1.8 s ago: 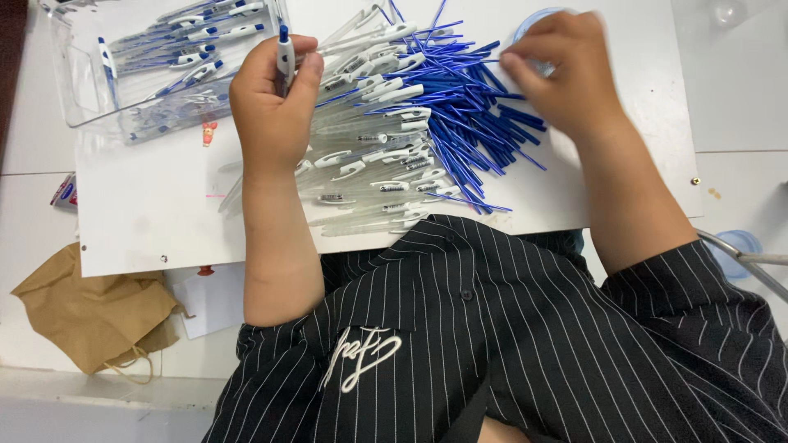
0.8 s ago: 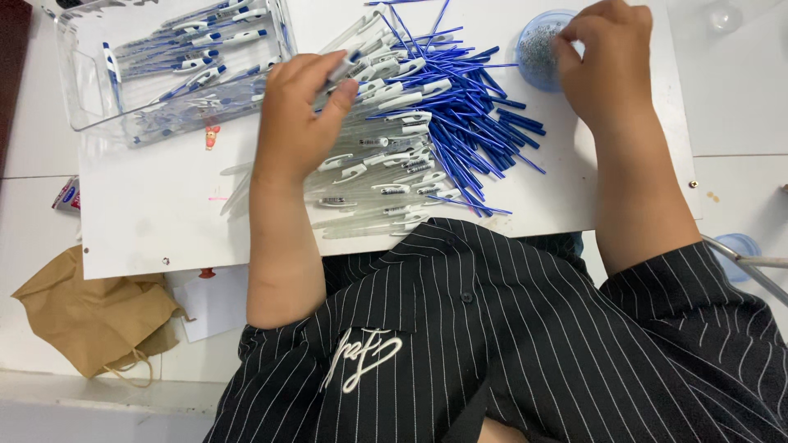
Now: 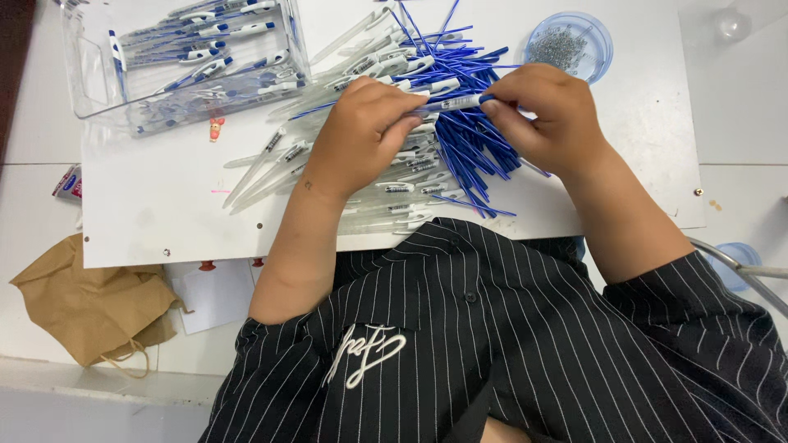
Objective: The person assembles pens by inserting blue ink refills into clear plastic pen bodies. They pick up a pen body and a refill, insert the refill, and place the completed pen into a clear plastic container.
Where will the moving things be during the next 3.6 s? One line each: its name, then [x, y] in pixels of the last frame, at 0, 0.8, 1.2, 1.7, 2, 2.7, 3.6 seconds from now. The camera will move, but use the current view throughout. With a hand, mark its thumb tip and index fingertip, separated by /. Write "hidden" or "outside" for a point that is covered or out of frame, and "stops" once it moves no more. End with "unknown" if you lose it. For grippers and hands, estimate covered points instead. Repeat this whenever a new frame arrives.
clear pen with white clip: [437, 106] [387, 75] [406, 87] [436, 88] [435, 84] [356, 67] [462, 64]
left hand: [419, 120]/[426, 101] [374, 87]/[381, 73] [398, 94]/[406, 79] [407, 75]/[431, 76] [395, 70]/[426, 72] [350, 81]/[350, 64] [441, 51]/[457, 53]
right hand: [487, 102]/[486, 102] [543, 66]/[553, 100] [514, 76]/[511, 98] [481, 106]/[478, 103] [478, 105]/[479, 107] [542, 61]/[532, 68] [500, 75]/[490, 90]

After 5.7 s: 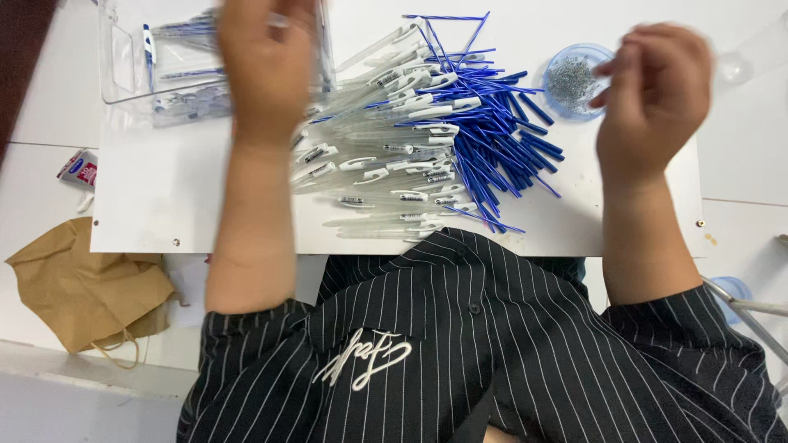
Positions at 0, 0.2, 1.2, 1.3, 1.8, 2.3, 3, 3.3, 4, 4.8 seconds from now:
clear pen with white clip: hidden hidden [464, 82] [462, 84] [424, 63] [425, 65] [448, 84] [449, 83] [447, 68] [410, 34]
right hand: [636, 48]/[619, 54] [534, 109]/[532, 75] [530, 70]/[529, 82] [533, 67]/[527, 87] [582, 47]/[570, 66] [554, 79]/[568, 106] [493, 99]/[478, 94] [493, 99]/[485, 87] [509, 87]/[497, 76] [629, 20]/[620, 36]

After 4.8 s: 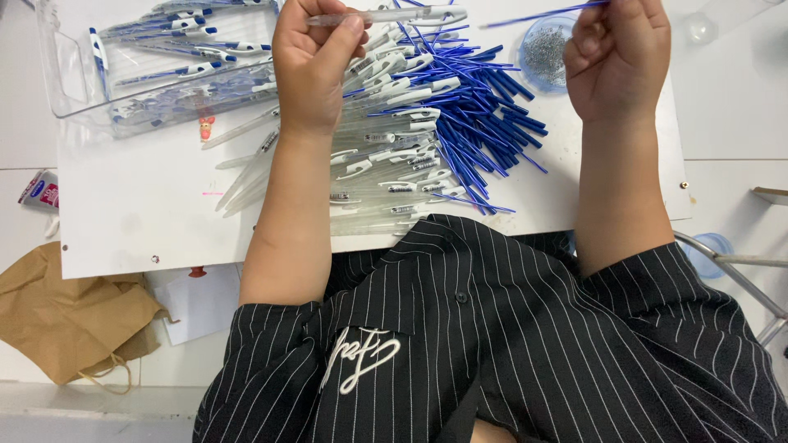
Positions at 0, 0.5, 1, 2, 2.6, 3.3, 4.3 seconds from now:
clear pen with white clip: [387, 16] [377, 12] [415, 39] hidden hidden hidden hidden
left hand: [355, 18]/[341, 13] [351, 14]/[334, 12] [394, 41]/[381, 29] [348, 83]/[342, 72] outside unknown
right hand: outside/[604, 3] [534, 35]/[536, 56] [513, 38]/[492, 30] [595, 22]/[583, 14] [583, 38]/[580, 27] [636, 12]/outside [497, 112]/[496, 114]

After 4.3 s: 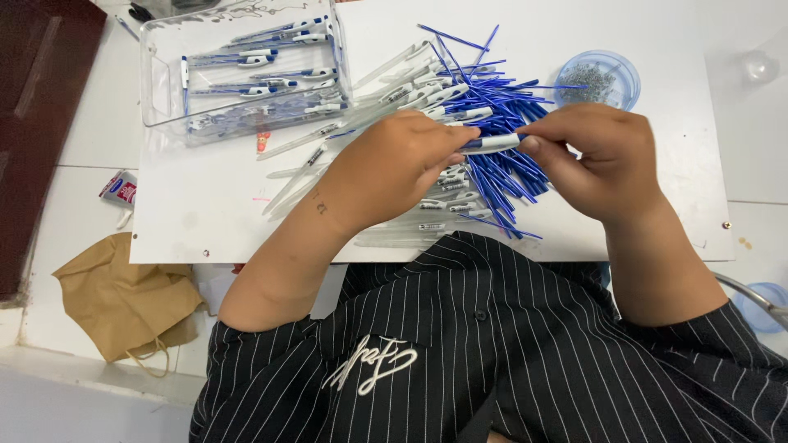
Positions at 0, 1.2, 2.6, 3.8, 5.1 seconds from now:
clear pen with white clip: [474, 145] [469, 133] [441, 115] [393, 108] hidden
left hand: [454, 158]/[477, 134] [457, 133]/[469, 126] [433, 119]/[443, 110] [385, 125]/[391, 102] [266, 62]/[278, 64]
right hand: [527, 137]/[527, 138] [539, 122]/[518, 130] [553, 134]/[551, 127] [597, 72]/[593, 64] [625, 59]/[623, 53]

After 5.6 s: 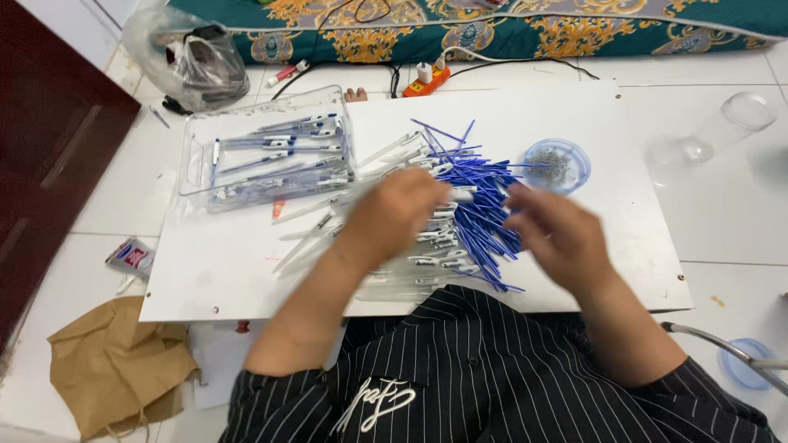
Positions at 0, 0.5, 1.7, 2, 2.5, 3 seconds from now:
clear pen with white clip: [453, 193] [476, 242] [441, 220] [448, 214] [482, 210] [484, 213]
left hand: [436, 194]/[443, 189] [472, 251]/[480, 236] [432, 231]/[442, 218] [439, 223]/[447, 209] [466, 202]/[482, 202] [461, 196]/[477, 203]
right hand: [516, 212]/[513, 193] [506, 243]/[500, 236] [557, 204]/[556, 201] [538, 198]/[536, 189] [510, 202]/[489, 212] [503, 222]/[495, 212]

